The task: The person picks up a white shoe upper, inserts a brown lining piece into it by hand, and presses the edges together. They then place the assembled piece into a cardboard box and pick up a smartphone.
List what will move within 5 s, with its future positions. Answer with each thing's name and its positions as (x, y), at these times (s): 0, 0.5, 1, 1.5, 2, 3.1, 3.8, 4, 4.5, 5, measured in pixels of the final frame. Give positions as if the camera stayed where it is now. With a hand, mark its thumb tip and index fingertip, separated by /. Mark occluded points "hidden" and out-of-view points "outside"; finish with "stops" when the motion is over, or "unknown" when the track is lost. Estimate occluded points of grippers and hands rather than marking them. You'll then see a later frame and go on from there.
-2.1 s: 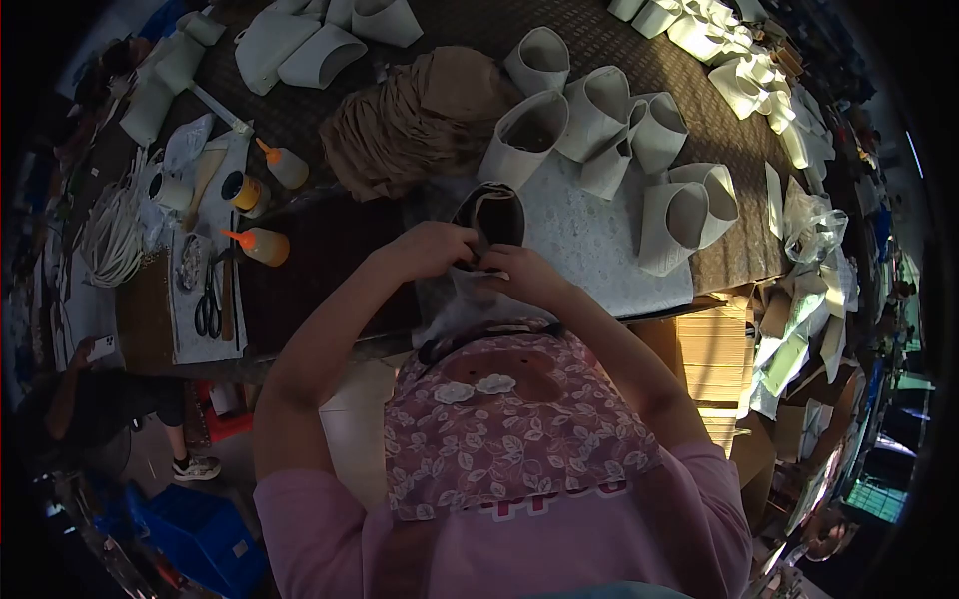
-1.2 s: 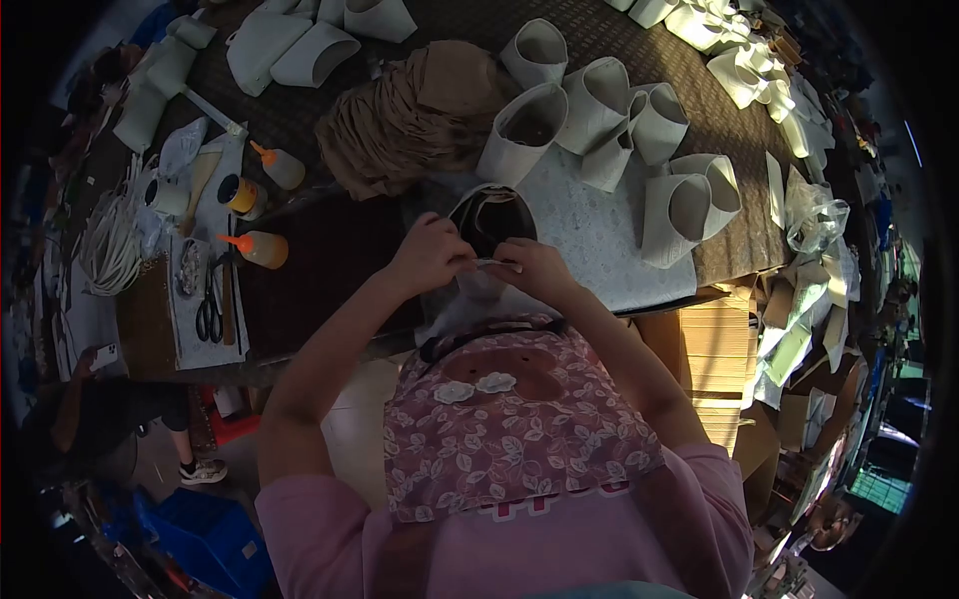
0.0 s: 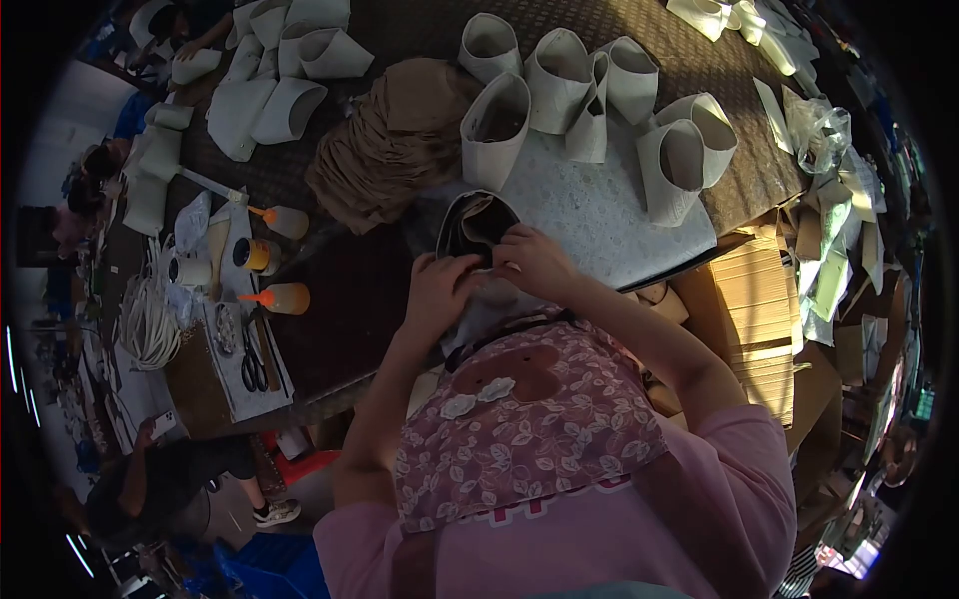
white shoe upper with brown lining: (482, 250) (484, 257) (493, 247) (469, 250) (455, 256) (455, 256) (460, 256) stops
left hand: (478, 280)/(474, 271) (490, 227)/(493, 224) (469, 270)/(471, 232) (477, 274)/(483, 252) (448, 266)/(460, 253) (461, 280)/(452, 262) (450, 279)/(459, 274) (449, 280)/(463, 274) (452, 282)/(473, 274) (473, 301)/(465, 280)
right hand: (497, 274)/(500, 266) (507, 291)/(494, 284) (526, 242)/(511, 233) (495, 281)/(480, 249) (485, 275)/(479, 268) (474, 259)/(471, 253) (468, 282)/(474, 269) (482, 296)/(475, 276) (495, 290)/(489, 273) (493, 281)/(498, 268)

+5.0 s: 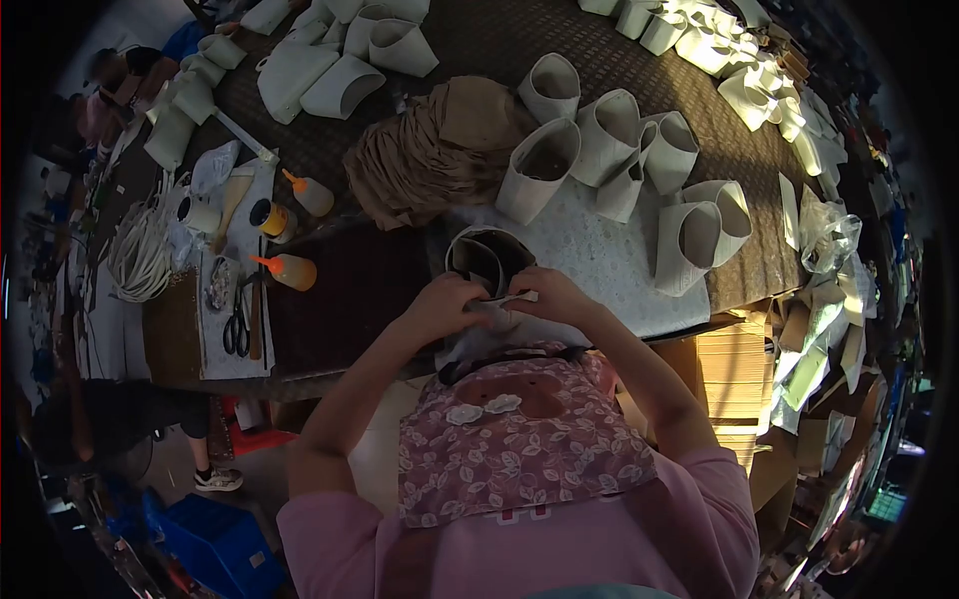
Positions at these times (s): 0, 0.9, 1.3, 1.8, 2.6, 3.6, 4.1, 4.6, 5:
white shoe upper with brown lining: (489, 279) (481, 276) (469, 281) (469, 281) (475, 298) (487, 324) (487, 318) (492, 321) (508, 321)
left hand: (488, 322)/(484, 301) (479, 308)/(479, 297) (468, 314)/(460, 302) (466, 312)/(460, 304) (463, 242)/(476, 229) (468, 285)/(468, 272) (462, 292)/(465, 279) (482, 290)/(471, 286) (492, 285)/(488, 280)
right hand: (510, 308)/(516, 297) (496, 317)/(491, 293) (483, 308)/(486, 293) (484, 305)/(489, 297) (512, 325)/(503, 318) (496, 312)/(491, 294) (494, 295)/(498, 288) (497, 291)/(502, 287) (522, 282)/(525, 277)

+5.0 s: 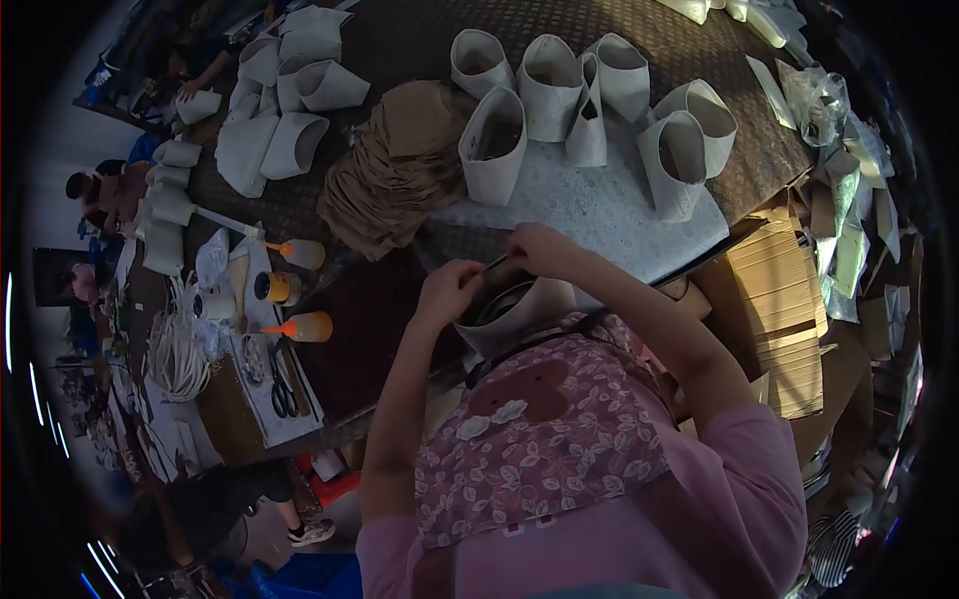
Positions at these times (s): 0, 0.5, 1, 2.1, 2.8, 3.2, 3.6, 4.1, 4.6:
white shoe upper with brown lining: (511, 308) (504, 312) (507, 308) (495, 322) (499, 309) (501, 310) (505, 300) (511, 305) (333, 391)
left hand: (482, 279)/(478, 275) (490, 273)/(483, 269) (496, 265)/(492, 263) (459, 312)/(460, 304) (470, 315)/(464, 294) (468, 303)/(462, 270) (476, 301)/(464, 264) (478, 314)/(460, 270) (318, 401)/(306, 364)
right hand: (512, 265)/(514, 259) (507, 266)/(510, 257) (519, 259)/(519, 254) (511, 265)/(506, 262) (512, 294)/(491, 264) (509, 286)/(502, 276) (502, 286)/(505, 275) (506, 291)/(509, 283) (338, 390)/(336, 382)

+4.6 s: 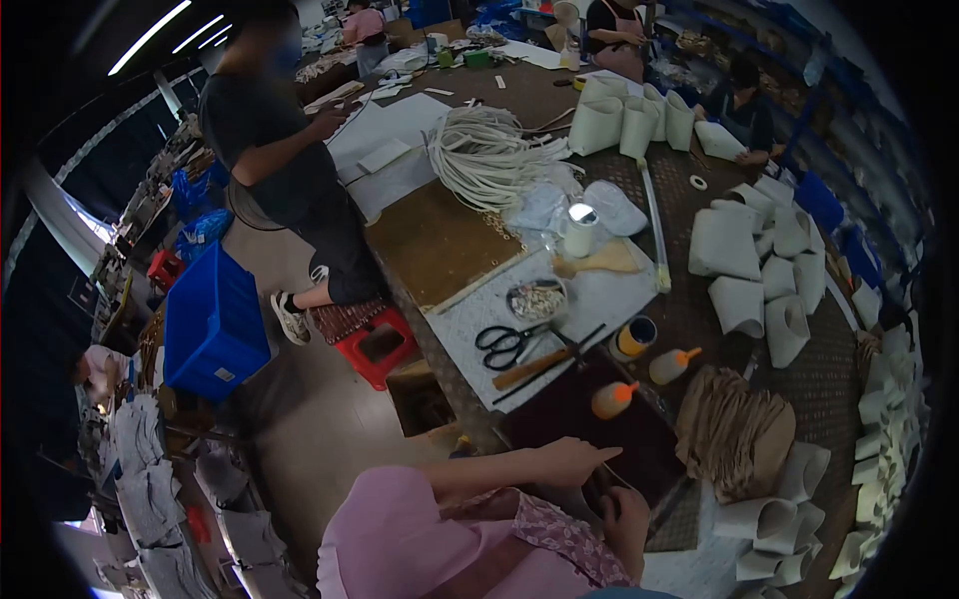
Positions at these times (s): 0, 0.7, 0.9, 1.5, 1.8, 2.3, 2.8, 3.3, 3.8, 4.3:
white shoe upper with brown lining: (602, 493) (495, 368) (509, 366) (509, 364) (509, 366) (506, 365) (591, 499) (629, 581) (618, 580) outside
left hand: (583, 472)/(618, 450) (486, 353)/(512, 342) (497, 353)/(525, 341) (504, 354)/(530, 336) (504, 358)/(529, 339) (500, 343)/(521, 328) (589, 455)/(608, 438) (633, 547)/(646, 538) (630, 557)/(626, 552) (628, 593)/(626, 591)
right hand: (607, 500)/(613, 495) (498, 371)/(503, 363) (510, 374)/(519, 361) (513, 361)/(518, 356) (514, 362)/(517, 356) (517, 365)/(520, 360) (611, 493)/(618, 492) (652, 572)/(658, 569) (644, 580)/(650, 576) outside

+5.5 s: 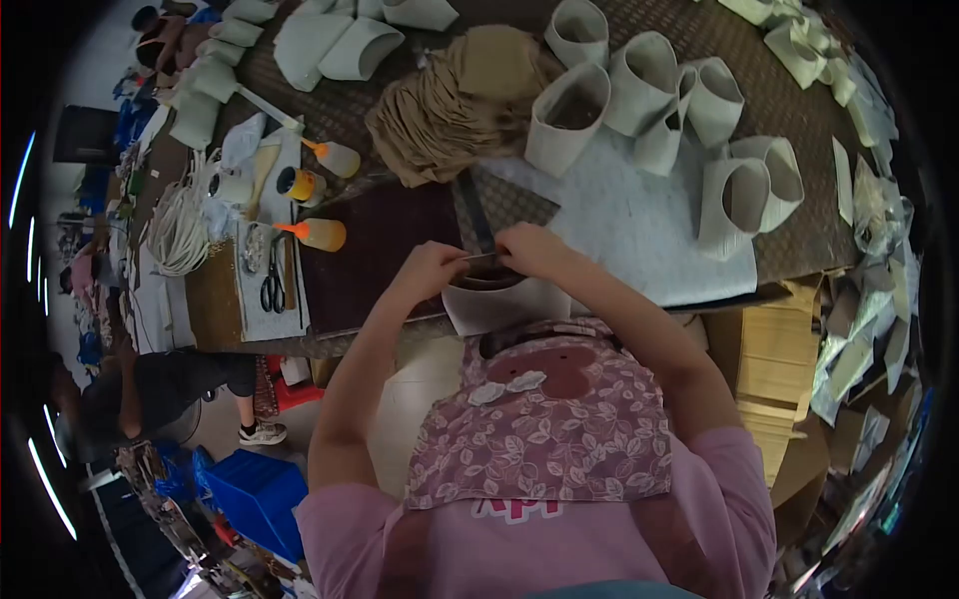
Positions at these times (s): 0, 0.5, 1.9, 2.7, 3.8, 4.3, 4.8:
left hand: (465, 266)/(466, 260) (475, 257)/(474, 251) (505, 262)/(501, 252) (503, 241)/(510, 238) (501, 249)/(502, 245) (509, 248)/(510, 241) (498, 255)/(500, 251)
right hand: (502, 262)/(506, 254) (498, 255)/(500, 249) (525, 254)/(519, 240) (525, 248)/(524, 235) (530, 241)/(531, 235) (524, 244)/(525, 235) (505, 254)/(514, 247)

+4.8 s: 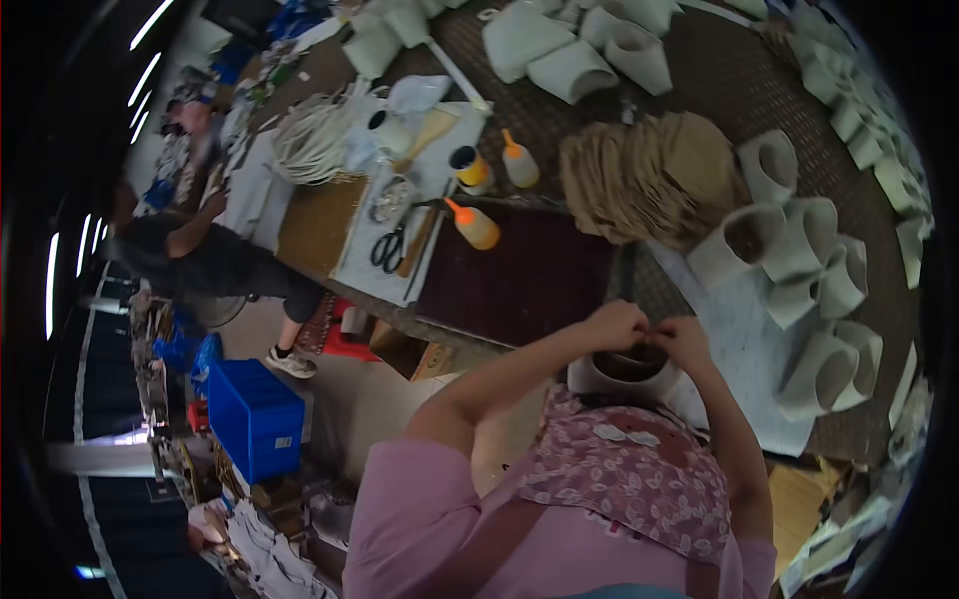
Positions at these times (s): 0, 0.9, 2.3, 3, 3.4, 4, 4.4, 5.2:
white shoe upper with brown lining: (625, 370) (666, 362) hidden hidden hidden hidden hidden hidden
white shoe upper: (817, 376) (817, 376) (750, 351) (690, 331) (682, 338) (698, 339) (707, 338) (707, 335)
brown lining piece: (695, 159) (695, 159) (695, 159) (630, 172) (621, 237) (648, 320) hidden hidden
left hand: (642, 339)/(642, 335) (651, 354)/(645, 351) (677, 181)/(678, 177) (600, 189)/(599, 181) (612, 233)/(580, 207) (676, 312)/(697, 305) (743, 370)/(760, 363) (743, 383)/(763, 369)
right hand: (647, 341)/(654, 337) (681, 365)/(686, 365) (752, 381)/(758, 368) (684, 388)/(680, 362) (680, 387)/(688, 368) (684, 387)/(689, 376) (678, 386)/(683, 376) (685, 374)/(691, 365)

